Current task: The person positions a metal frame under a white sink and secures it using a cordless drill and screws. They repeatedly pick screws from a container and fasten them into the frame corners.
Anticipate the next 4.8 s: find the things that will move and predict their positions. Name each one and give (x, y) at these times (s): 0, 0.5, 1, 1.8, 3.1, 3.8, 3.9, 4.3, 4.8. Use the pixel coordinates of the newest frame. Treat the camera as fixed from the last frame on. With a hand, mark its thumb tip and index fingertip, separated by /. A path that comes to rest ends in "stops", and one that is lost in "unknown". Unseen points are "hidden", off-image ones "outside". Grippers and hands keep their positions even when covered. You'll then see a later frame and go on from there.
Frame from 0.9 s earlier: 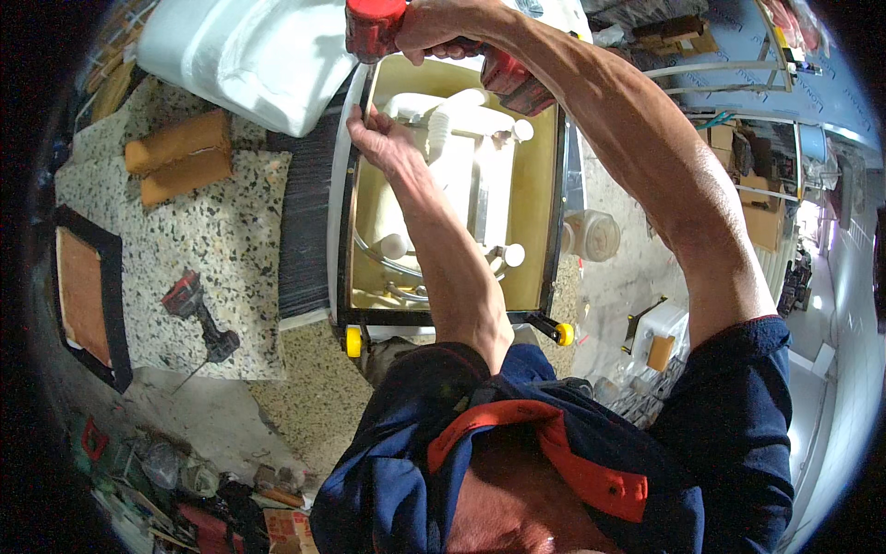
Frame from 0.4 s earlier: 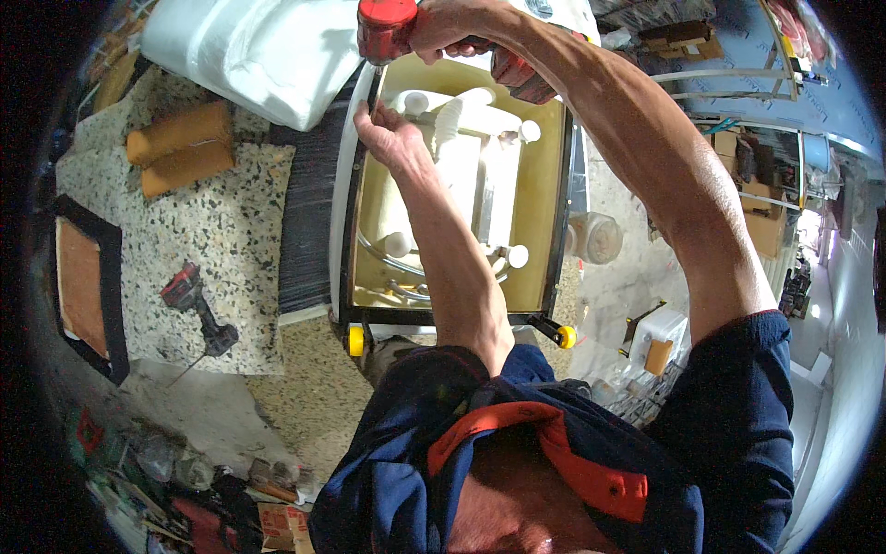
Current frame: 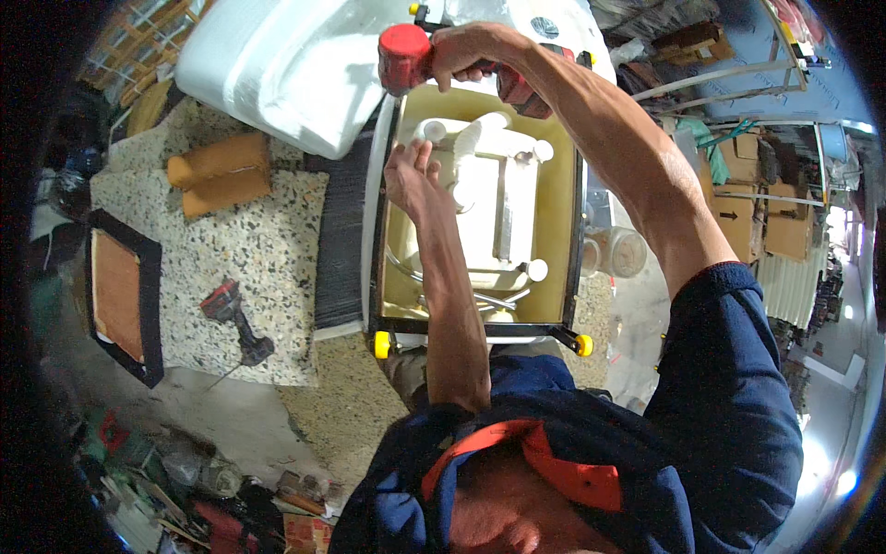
red cordless drill: (450, 60) (688, 200) (627, 385) (577, 417) (627, 384) (600, 304) (557, 274) (464, 224) (428, 226)
small metal screw: hidden hidden hidden hidden (630, 346) (492, 287) (441, 267) hidden hidden
left hand: (405, 147)/(401, 146) (443, 130)/(422, 117) (633, 256)/(632, 254) (588, 234)/(586, 234) (626, 340)/(623, 331) (470, 292)/(481, 281) (423, 276)/(434, 265) (379, 273)/(383, 261) (379, 270)/(382, 255)
right hand: (447, 85)/(455, 80) (667, 200)/(663, 197) (627, 376)/(621, 373) (572, 410)/(571, 406) (609, 384)/(617, 372) (575, 320)/(568, 272) (542, 300)/(521, 248) (461, 257)/(441, 224) (429, 255)/(422, 233)

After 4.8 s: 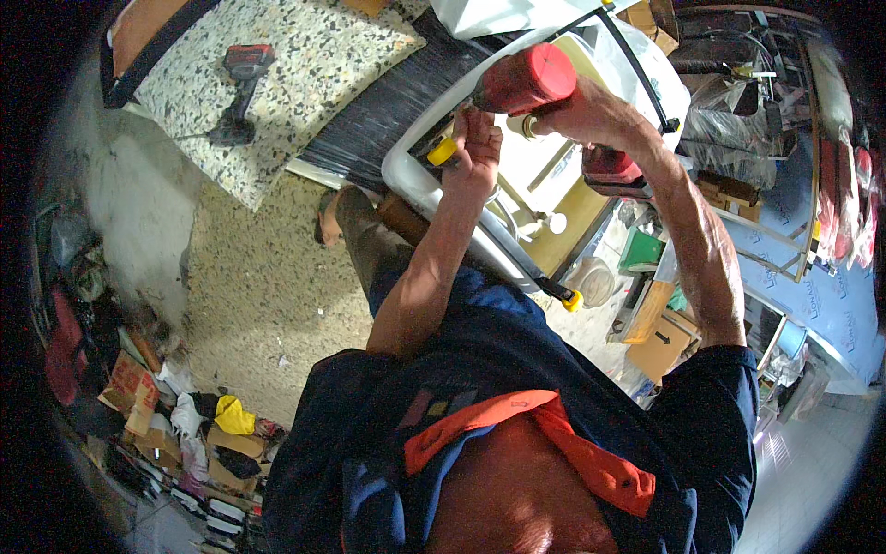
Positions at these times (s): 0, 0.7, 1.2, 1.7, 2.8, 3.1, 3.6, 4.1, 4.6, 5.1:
red cordless drill: (556, 102) (516, 88) (515, 89) (513, 89) (512, 96) (507, 94) (513, 84) (680, 180) (650, 236) (609, 228)
left hand: (453, 117)/(464, 110) (461, 113)/(449, 106) (483, 115)/(475, 99) (482, 114)/(481, 100) (479, 111)/(481, 104) (479, 112)/(477, 101) (497, 130)/(498, 120) (504, 226)/(508, 208) (500, 234)/(506, 212) (503, 219)/(503, 209)
right hand: (539, 121)/(541, 106) (509, 110)/(510, 102) (513, 113)/(518, 110) (509, 114)/(517, 110) (503, 119)/(510, 120) (496, 113)/(508, 120) (512, 117)/(522, 108) (668, 187)/(671, 173) (643, 218)/(650, 217) (612, 206)/(617, 204)

